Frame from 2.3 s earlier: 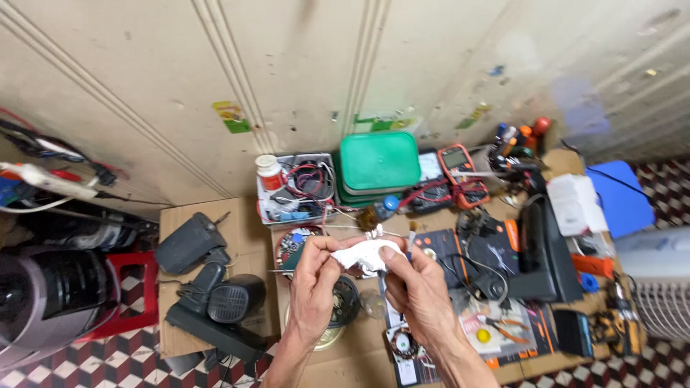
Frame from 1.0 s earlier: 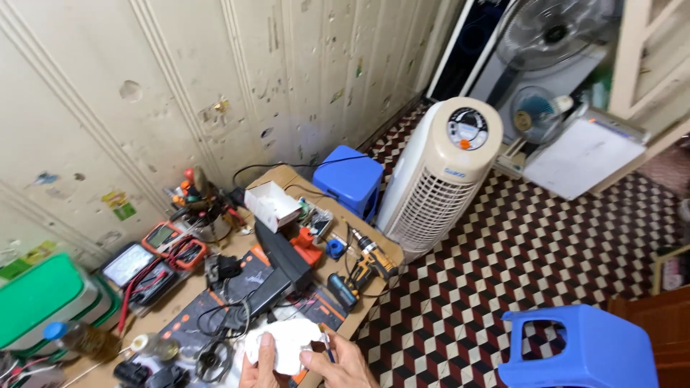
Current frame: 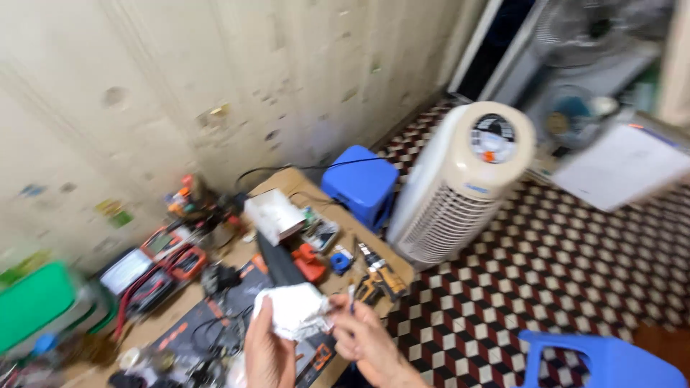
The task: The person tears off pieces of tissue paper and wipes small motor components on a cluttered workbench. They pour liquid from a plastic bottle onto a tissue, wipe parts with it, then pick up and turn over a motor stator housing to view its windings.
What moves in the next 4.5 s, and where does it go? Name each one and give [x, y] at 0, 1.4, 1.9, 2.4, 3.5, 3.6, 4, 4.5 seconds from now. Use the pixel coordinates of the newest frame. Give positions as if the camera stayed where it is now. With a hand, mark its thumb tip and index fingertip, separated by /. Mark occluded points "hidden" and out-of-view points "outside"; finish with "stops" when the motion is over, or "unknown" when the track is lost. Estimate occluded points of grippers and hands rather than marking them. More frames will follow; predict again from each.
white tissue sheet: [293, 310] [275, 310] [273, 327] [285, 307] [280, 293] [281, 292] [272, 307] [269, 330]
small blue-handled paintbrush: [351, 300] [307, 275] [320, 277] [318, 258] [324, 240] [323, 239] [328, 257] [334, 277]
left hand: [264, 301]/[276, 289] [241, 297]/[262, 280] [243, 309]/[264, 295] [271, 328]/[277, 310] [238, 343]/[246, 335] [242, 346]/[248, 337] [234, 326]/[281, 301] [242, 338]/[260, 313]
right hand: [336, 316]/[331, 305] [301, 292]/[303, 293] [312, 254]/[295, 276] [302, 272]/[296, 268] [306, 247]/[302, 251] [305, 250]/[300, 251] [296, 323]/[273, 319] [322, 286]/[315, 298]

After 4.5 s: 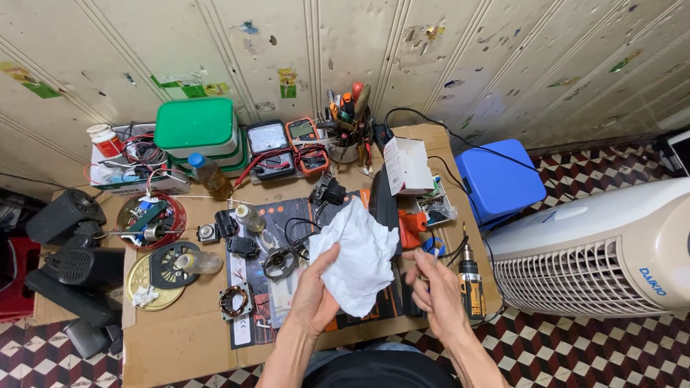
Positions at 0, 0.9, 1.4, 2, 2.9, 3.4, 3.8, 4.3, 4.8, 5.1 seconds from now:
white tissue sheet: [356, 257] [352, 266] [371, 270] [349, 266] [375, 295] [393, 255] [403, 238] [409, 213] [288, 261] [265, 263]
torn piece of white tissue: hidden hidden hidden hidden hidden [361, 286] [350, 288] [319, 305] [264, 240] [244, 237]
small blue-handled paintbrush: [436, 254] [433, 247] [430, 244] [405, 268] [405, 253] [429, 231] [446, 215] [455, 194] [299, 225] [293, 218]
left hand: [334, 247]/[354, 237] [314, 259]/[334, 254] [378, 299]/[368, 270] [360, 279]/[355, 262] [369, 258]/[374, 263] [347, 241]/[353, 257] [342, 242]/[360, 247] [314, 258]/[330, 262] [262, 241]/[263, 222] [235, 247]/[246, 228]
right hand: [422, 254]/[404, 259] [414, 244]/[409, 254] [411, 238]/[408, 245] [387, 270]/[378, 274] [386, 264]/[381, 266] [405, 230]/[401, 229] [423, 211]/[418, 210] [432, 191]/[429, 190] [280, 234]/[273, 236] [274, 229]/[271, 236]

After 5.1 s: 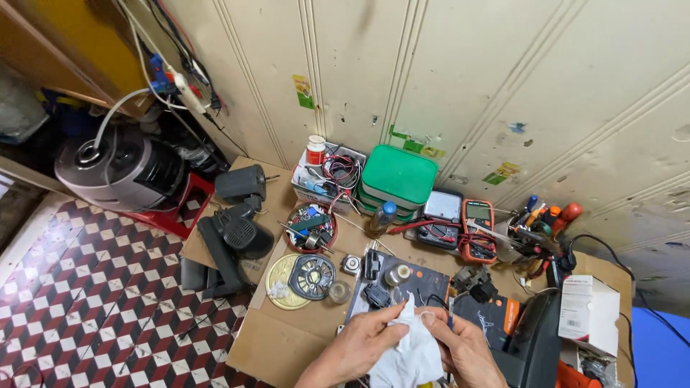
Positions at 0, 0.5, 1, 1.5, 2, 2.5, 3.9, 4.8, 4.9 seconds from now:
white tissue sheet: [412, 354] [414, 345] [423, 349] [424, 351] [380, 372] outside [376, 381] [346, 380] [339, 383]
torn piece of white tissue: [405, 317] [346, 189] stops
small blue-handled paintbrush: [451, 317] [465, 343] [475, 355] [466, 334] [456, 325] [433, 366] [404, 358] [375, 355] [375, 335]
left hand: [404, 330]/[409, 307] [342, 192]/[341, 188] [342, 196]/[342, 197] [409, 330]/[416, 256] [387, 348]/[384, 326] [429, 361]/[427, 349] [388, 348]/[387, 327] [343, 342]/[355, 342] [332, 335]/[348, 342]
right hand: [428, 318]/[417, 319] [440, 334]/[432, 328] [452, 339]/[451, 335] [443, 332]/[435, 331] [457, 343]/[438, 333] [439, 379]/[414, 370] [409, 367]/[387, 363] [387, 373]/[380, 356] [392, 348]/[384, 334]

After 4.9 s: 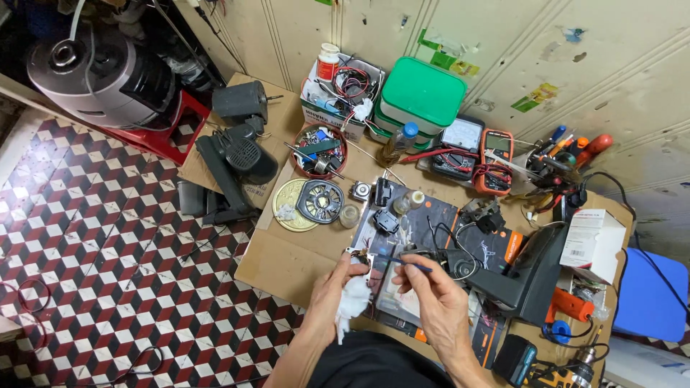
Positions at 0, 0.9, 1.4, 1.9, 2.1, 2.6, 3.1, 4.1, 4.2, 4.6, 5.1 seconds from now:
white tissue sheet: [353, 302] hidden hidden hidden hidden hidden hidden hidden hidden [331, 267] [386, 244]
small blue-handled paintbrush: [395, 260] [369, 212] [405, 218] [413, 224] [413, 225] [416, 228] [412, 224] [360, 212] [359, 211] [388, 215] [420, 239]
clear plastic bottle with yellow neck ring: [348, 216] [354, 215] [361, 208] [373, 214] [374, 214] [382, 216] [373, 212] [346, 210] [352, 209] stops
left hand: [347, 259]/[361, 267] [358, 230]/[356, 202] [356, 225]/[366, 188] [356, 232]/[375, 195] [359, 231]/[377, 195] [357, 232]/[381, 197] [362, 232]/[371, 194] [352, 232]/[343, 202] [343, 235]/[331, 206] [329, 244]/[329, 233] [364, 225]/[369, 214]
right hand: [412, 272]/[403, 260] [372, 216]/[372, 210] [401, 219]/[397, 213] [406, 225]/[402, 218] [406, 227]/[402, 220] [411, 228]/[406, 222] [418, 229]/[414, 222] [361, 218]/[361, 209] [361, 217]/[362, 209] [390, 222]/[387, 209] [452, 252]/[439, 240]

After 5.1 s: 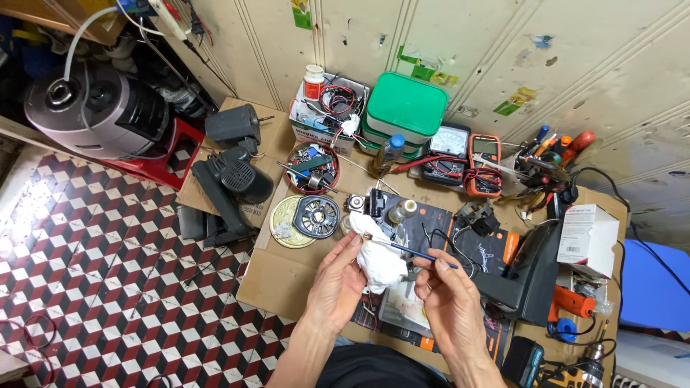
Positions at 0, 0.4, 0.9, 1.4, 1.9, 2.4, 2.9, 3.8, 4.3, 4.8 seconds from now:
white tissue sheet: [378, 259] [382, 261] [380, 254] [381, 265] [387, 268] [384, 268] [385, 276] [388, 265] [386, 262] [377, 264]
small blue-handled paintbrush: [412, 251] [416, 251] [418, 255] [401, 266] [404, 268] [409, 260] [410, 266] [405, 256] [406, 253] [398, 257]
left hand: [355, 241]/[360, 229] [359, 251]/[368, 230] [369, 241]/[374, 230] [381, 249]/[379, 247] [385, 251]/[389, 251] [385, 246]/[387, 244] [390, 255]/[399, 257] [380, 245]/[392, 239] [369, 248]/[381, 236] [364, 246]/[375, 238]
right hand: [444, 263]/[431, 251] [449, 263]/[437, 252] [449, 268]/[435, 256] [413, 277]/[400, 267] [411, 275]/[396, 278] [416, 272]/[408, 264] [415, 275]/[406, 275] [412, 267]/[402, 271] [410, 265]/[401, 268] [403, 272]/[395, 273]

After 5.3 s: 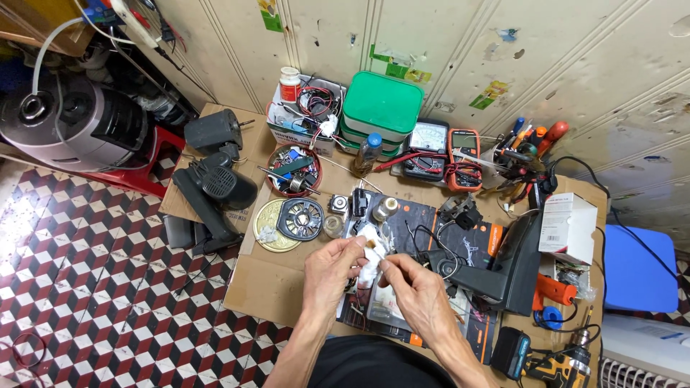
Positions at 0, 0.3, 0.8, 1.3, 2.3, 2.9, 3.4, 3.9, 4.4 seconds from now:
white tissue sheet: [371, 257] [371, 255] [375, 252] [379, 249] [385, 251] [384, 257] [381, 262] [386, 256] [385, 253]
left hand: [360, 240]/[366, 246] [354, 239]/[363, 243] [360, 250]/[364, 244] [376, 246]/[373, 249] [376, 243]/[383, 248] [382, 249]/[382, 250] [381, 251]/[381, 252] [371, 243]/[382, 245] [383, 245]/[387, 246]
right hand: [385, 267]/[380, 270] [388, 265]/[383, 266] [385, 264]/[376, 268] [388, 265]/[388, 260] [393, 263]/[392, 265] [395, 266]/[396, 265] [395, 269]/[392, 271] stops

